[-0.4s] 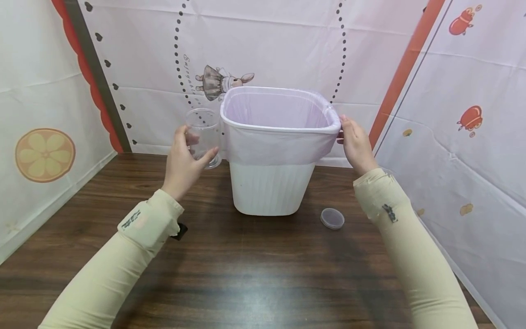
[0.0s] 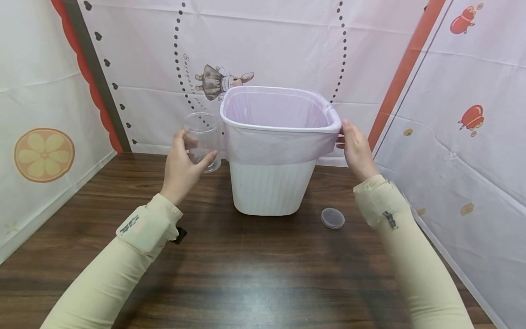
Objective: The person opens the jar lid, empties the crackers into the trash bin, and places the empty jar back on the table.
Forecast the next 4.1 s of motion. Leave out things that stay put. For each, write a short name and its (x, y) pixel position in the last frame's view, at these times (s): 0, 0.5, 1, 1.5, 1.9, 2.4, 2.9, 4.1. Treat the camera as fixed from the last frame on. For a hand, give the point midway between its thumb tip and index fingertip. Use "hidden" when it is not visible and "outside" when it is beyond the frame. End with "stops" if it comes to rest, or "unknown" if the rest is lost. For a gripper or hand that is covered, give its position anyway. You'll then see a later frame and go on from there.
clear plastic jar: (203, 142) (205, 152) (208, 157) (209, 162) (211, 168) (212, 173) (218, 181) (245, 208)
left hand: (198, 140) (200, 152) (204, 157) (204, 162) (206, 167) (208, 172) (214, 180) (240, 210)
right hand: (338, 122) (338, 130) (339, 137) (337, 147) (335, 153) (333, 162) (326, 170) (312, 185)

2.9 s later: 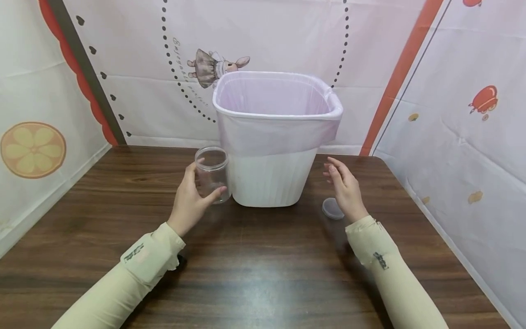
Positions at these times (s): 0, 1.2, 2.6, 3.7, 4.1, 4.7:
clear plastic jar: (214, 175) (242, 202) (250, 216) (252, 221) stops
left hand: (209, 174) (237, 204) (246, 218) (248, 221) stops
right hand: (327, 161) (312, 177) (283, 224) stops

